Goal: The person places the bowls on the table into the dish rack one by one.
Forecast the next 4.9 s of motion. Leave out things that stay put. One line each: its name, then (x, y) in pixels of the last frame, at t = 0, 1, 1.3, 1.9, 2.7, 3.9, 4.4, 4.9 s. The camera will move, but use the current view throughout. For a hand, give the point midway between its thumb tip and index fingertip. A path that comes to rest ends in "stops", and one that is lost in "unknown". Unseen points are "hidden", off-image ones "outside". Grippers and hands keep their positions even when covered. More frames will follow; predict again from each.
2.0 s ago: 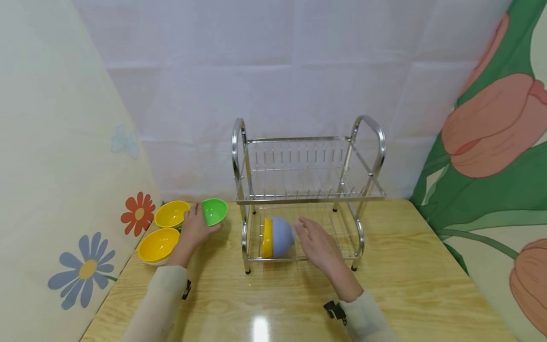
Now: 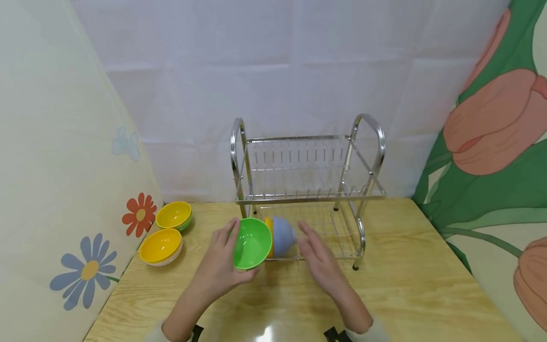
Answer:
green plastic bowl: (250, 243) (280, 249) (285, 250) (292, 251) (298, 244) (311, 231) (310, 232) (304, 235)
left hand: (251, 247) (280, 253) (286, 253) (294, 255) (283, 248) (217, 232) (193, 229) (173, 232)
right hand: (302, 231) (297, 237) (300, 236) (308, 234) (310, 224) (317, 211) (312, 212) (302, 214)

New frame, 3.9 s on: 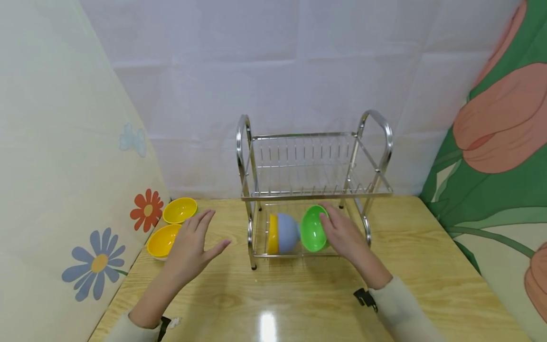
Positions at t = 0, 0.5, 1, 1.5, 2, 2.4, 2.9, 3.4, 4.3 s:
green plastic bowl: (316, 229) (315, 230) (309, 233) (306, 235) (303, 236) (302, 237) stops
yellow plastic bowl: (162, 241) (162, 241) (162, 241) (162, 241) (162, 241) (162, 241) (178, 237) stops
left hand: (222, 228) (199, 225) (179, 228) (173, 233) (169, 235) (170, 236) (169, 238) stops
right hand: (322, 209) (317, 210) (307, 212) (303, 214) (300, 215) (298, 214) (294, 216) stops

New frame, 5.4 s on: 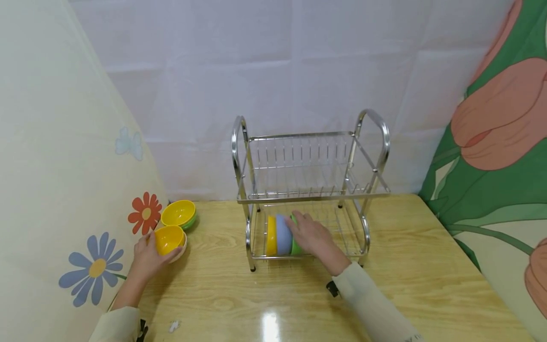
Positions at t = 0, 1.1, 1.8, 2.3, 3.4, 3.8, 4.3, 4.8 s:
green plastic bowl: (297, 238) (295, 218) stops
yellow plastic bowl: (168, 240) (186, 233) (216, 237) (247, 245) (279, 250) (284, 249) (288, 249) (289, 249)
left hand: (165, 242) (185, 234) (217, 238) (249, 246) (281, 253) (286, 252) (291, 252) (294, 253)
right hand: (292, 215) (303, 209) (306, 212) (300, 221) (297, 232) (296, 233) (301, 232) (303, 231)

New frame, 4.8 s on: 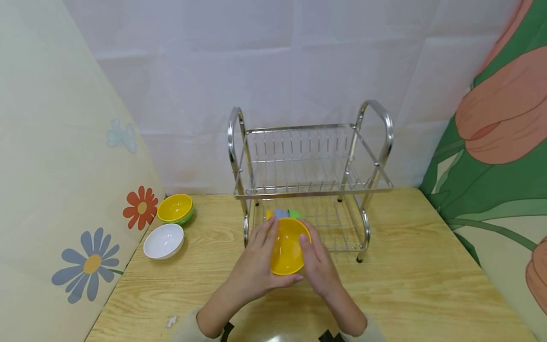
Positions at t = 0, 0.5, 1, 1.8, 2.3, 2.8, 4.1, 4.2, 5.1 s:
yellow plastic bowl: (288, 246) (292, 242) (300, 237) (316, 225) (322, 223) (325, 224) (315, 229) (314, 230) (308, 233)
left hand: (292, 250) (288, 251) (274, 247) (231, 240) (206, 235) (186, 234) (168, 240) stops
right hand: (302, 227) (306, 222) (314, 217) (327, 204) (331, 203) (334, 204) (315, 208) (314, 209) (307, 212)

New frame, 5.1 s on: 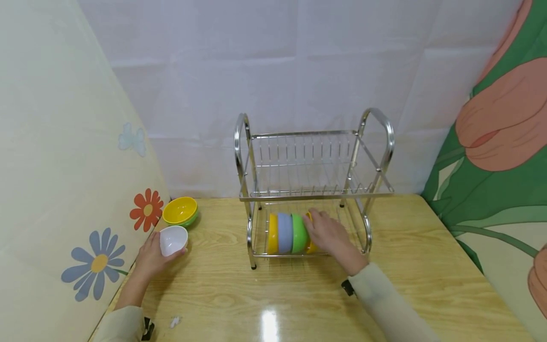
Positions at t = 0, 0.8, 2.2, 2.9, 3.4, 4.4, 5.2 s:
white plastic bowl: (173, 240) (174, 240) (178, 240) (191, 236) (201, 236) (233, 242) (257, 243)
left hand: (171, 244) (171, 243) (176, 243) (188, 238) (200, 239) (233, 245) (258, 247)
right hand: (309, 215) (304, 217) (304, 214) (308, 210) (315, 207) (309, 216) (300, 224)

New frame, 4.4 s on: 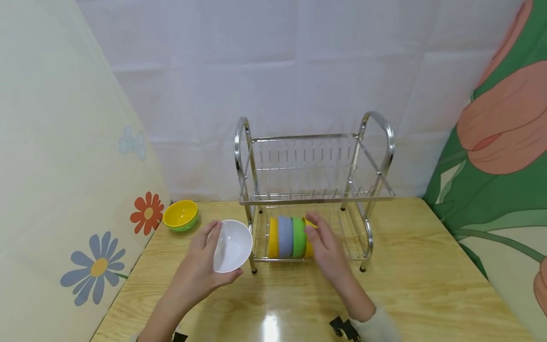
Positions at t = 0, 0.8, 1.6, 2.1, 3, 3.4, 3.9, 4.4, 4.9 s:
white plastic bowl: (232, 246) (256, 247) (272, 249) (277, 250) (283, 251) (284, 251) stops
left hand: (232, 249) (258, 250) (274, 253) (279, 253) (285, 255) stops
right hand: (309, 220) (300, 228) (293, 233) (292, 233) (294, 234) (297, 233) (299, 234) stops

